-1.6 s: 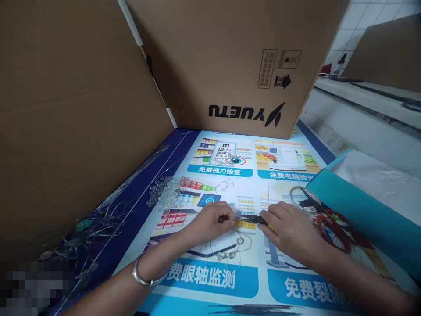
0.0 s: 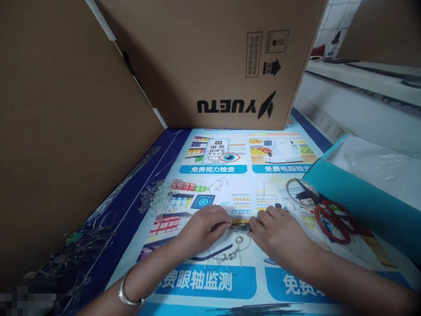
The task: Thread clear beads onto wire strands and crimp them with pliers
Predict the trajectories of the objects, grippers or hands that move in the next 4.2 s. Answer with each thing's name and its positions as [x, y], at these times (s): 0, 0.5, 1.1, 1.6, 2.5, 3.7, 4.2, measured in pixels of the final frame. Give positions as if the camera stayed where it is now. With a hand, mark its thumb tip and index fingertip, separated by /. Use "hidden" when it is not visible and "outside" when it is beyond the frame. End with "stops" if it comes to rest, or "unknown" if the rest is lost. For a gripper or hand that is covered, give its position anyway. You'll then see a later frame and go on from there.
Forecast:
left hand: [228, 223]/[231, 227] [228, 224]/[230, 228] [226, 224]/[231, 228] [228, 233]/[231, 235] [224, 248]/[234, 241] [227, 241]/[232, 239] [228, 224]/[232, 227]
right hand: [251, 233]/[254, 225] [252, 231]/[255, 227] [251, 229]/[256, 227] [256, 233]/[255, 229] [260, 235]/[254, 226] [260, 235]/[254, 226] [257, 231]/[256, 227]

